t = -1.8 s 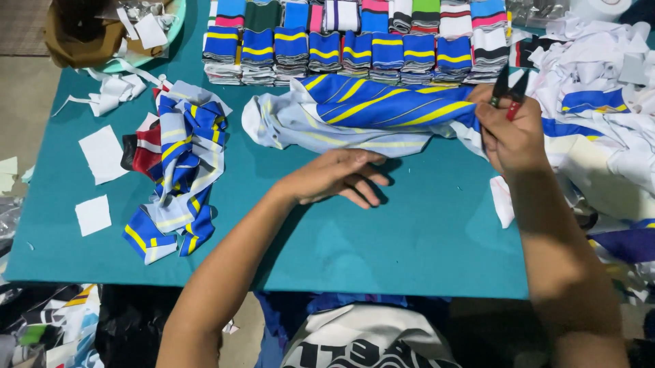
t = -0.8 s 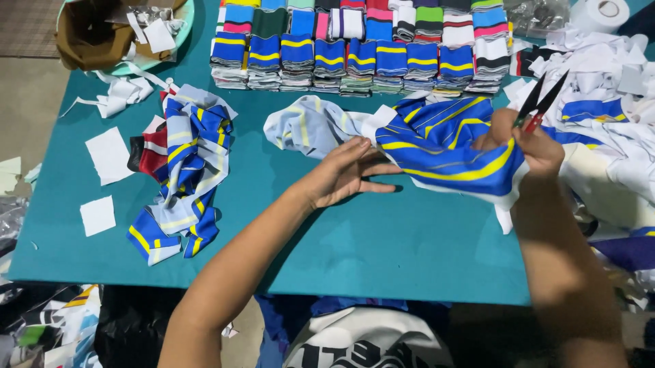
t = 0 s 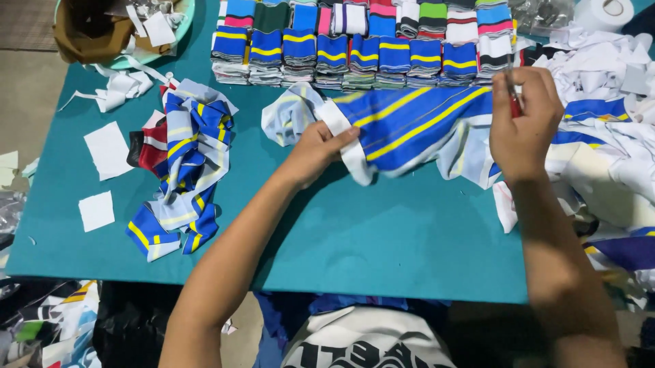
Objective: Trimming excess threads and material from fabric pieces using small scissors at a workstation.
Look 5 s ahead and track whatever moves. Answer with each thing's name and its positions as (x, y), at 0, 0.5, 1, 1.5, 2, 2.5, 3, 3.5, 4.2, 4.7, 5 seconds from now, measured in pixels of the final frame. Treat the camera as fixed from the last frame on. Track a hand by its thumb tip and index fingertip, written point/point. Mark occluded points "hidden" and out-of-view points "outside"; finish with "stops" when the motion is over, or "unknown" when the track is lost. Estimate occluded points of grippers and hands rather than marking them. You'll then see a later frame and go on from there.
blue fabric piece with yellow stripes and white edge: (394, 128) (401, 126) (396, 116) (391, 121) (386, 120) (387, 116) (393, 133) (402, 126) (400, 107) stops
red-handled thread snips: (513, 94) (426, 137) (431, 118) (461, 122) (517, 106) (457, 110) (512, 89) (515, 101) (395, 161) (391, 159) (397, 145)
left hand: (357, 133)/(360, 137) (359, 107)/(366, 126) (373, 109)/(356, 125) (335, 101)/(351, 103) (328, 127)/(340, 111) (321, 130)/(330, 102) (367, 137)/(367, 148) (373, 134)/(377, 117) (365, 129)/(345, 84) (369, 143)/(355, 95) (374, 129)/(361, 88)
right hand: (501, 76)/(500, 77) (425, 152)/(426, 167) (418, 131)/(417, 150) (442, 133)/(436, 149) (511, 92)/(512, 105) (448, 119)/(451, 104) (491, 94)/(497, 94) (510, 107)/(514, 84) (402, 145)/(389, 176) (396, 140)/(376, 165) (400, 125)/(383, 151)

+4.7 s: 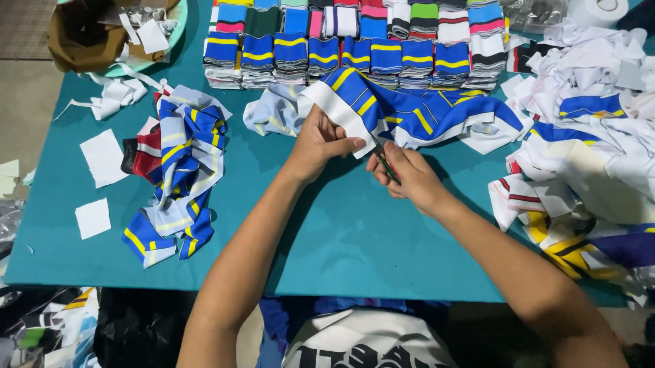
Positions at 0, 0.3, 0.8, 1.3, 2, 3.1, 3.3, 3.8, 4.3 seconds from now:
red-handled thread snips: (384, 160) (389, 146) (392, 149) (391, 149) (393, 152) (388, 150) stops
left hand: (362, 145)/(347, 97) (367, 131)/(353, 89) (367, 137)/(347, 99) (370, 138)/(345, 92) (367, 144)/(351, 105) (368, 137)/(349, 97) stops
right hand: (388, 141)/(369, 167) (391, 126)/(376, 152) (394, 134)/(385, 162) (393, 135)/(386, 164) (393, 137)/(386, 166) (389, 133)/(381, 162) stops

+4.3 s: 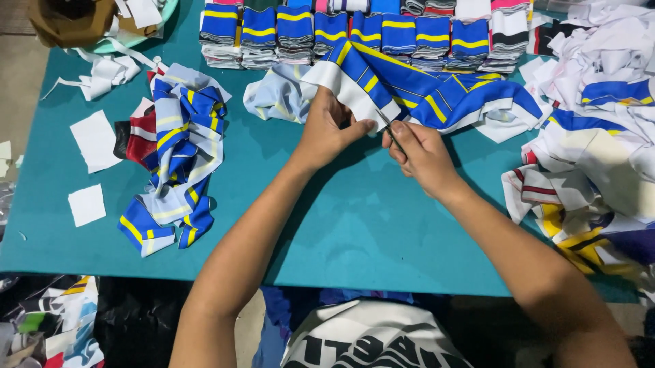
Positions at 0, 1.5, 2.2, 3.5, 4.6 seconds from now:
left hand: (370, 124)/(350, 75) (371, 127)/(349, 65) (373, 128)/(353, 63) (380, 130)/(368, 72) (383, 138)/(370, 73)

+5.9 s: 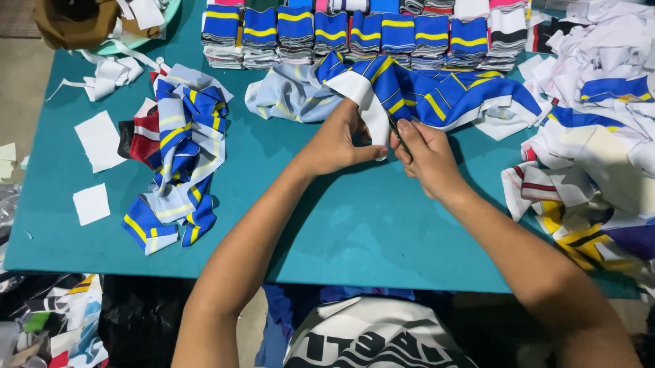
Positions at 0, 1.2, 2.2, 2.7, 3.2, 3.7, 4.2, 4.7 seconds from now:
blue fabric piece with yellow stripes and white edge: (401, 92) (402, 93) (397, 91) (394, 104) (395, 105) (396, 101) (392, 103) (398, 94)
red-handled thread snips: (396, 130) (396, 126) (416, 110) (447, 98) (488, 102) (467, 76) (431, 99) (388, 129)
left hand: (379, 150)/(375, 94) (382, 153)/(382, 95) (370, 91)/(372, 81) (352, 95)/(347, 97) (368, 124)/(369, 161) (377, 106)/(374, 110) (365, 116)/(360, 101) (363, 115)/(351, 81)
right hand: (401, 121)/(390, 146) (399, 119)/(393, 146) (415, 118)/(410, 103) (426, 104)/(444, 85) (466, 123)/(455, 110) (448, 92)/(456, 62) (412, 100)/(423, 85) (395, 113)/(379, 141)

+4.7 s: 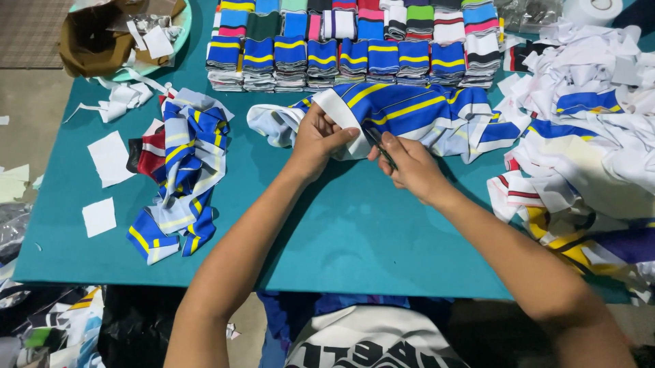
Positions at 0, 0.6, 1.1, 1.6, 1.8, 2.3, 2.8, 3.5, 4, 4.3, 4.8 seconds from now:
left hand: (356, 135)/(345, 104) (370, 143)/(357, 105) (370, 141)/(355, 103) (370, 140)/(355, 104) (370, 140)/(355, 105) (377, 149)/(366, 113) (376, 149)/(366, 115) (380, 155)/(370, 114) (383, 160)/(375, 127) (382, 157)/(374, 124) (387, 166)/(380, 132)

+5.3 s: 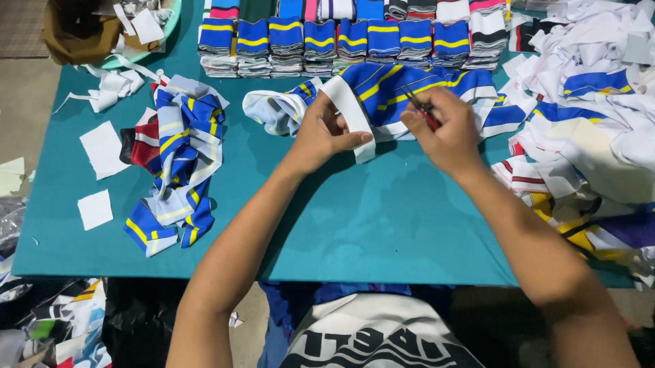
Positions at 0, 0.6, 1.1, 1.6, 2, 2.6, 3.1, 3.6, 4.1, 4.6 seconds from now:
blue fabric piece with yellow stripes and white edge: (387, 98) (385, 100) (395, 114) (391, 115) (396, 117) (408, 96) (388, 121) (403, 131) (397, 118) (384, 116)
red-handled thread snips: (422, 109) (468, 80) (487, 82) (464, 103) (500, 79) (554, 62) (443, 108) (557, 77) (407, 136) (450, 96)
left hand: (368, 140)/(355, 96) (342, 102)/(348, 96) (342, 99)/(332, 132) (349, 122)/(341, 127) (326, 96)/(324, 93) (320, 84)/(308, 78) (337, 115)/(342, 91) (350, 124)/(351, 101) (318, 93)/(317, 75) (348, 121)/(348, 97)
right hand: (401, 110)/(409, 109) (457, 74)/(453, 62) (465, 73)/(456, 83) (450, 110)/(455, 111) (474, 69)/(477, 64) (537, 59)/(549, 61) (449, 117)/(445, 95) (527, 68)/(533, 45) (409, 145)/(406, 128) (435, 96)/(439, 75)

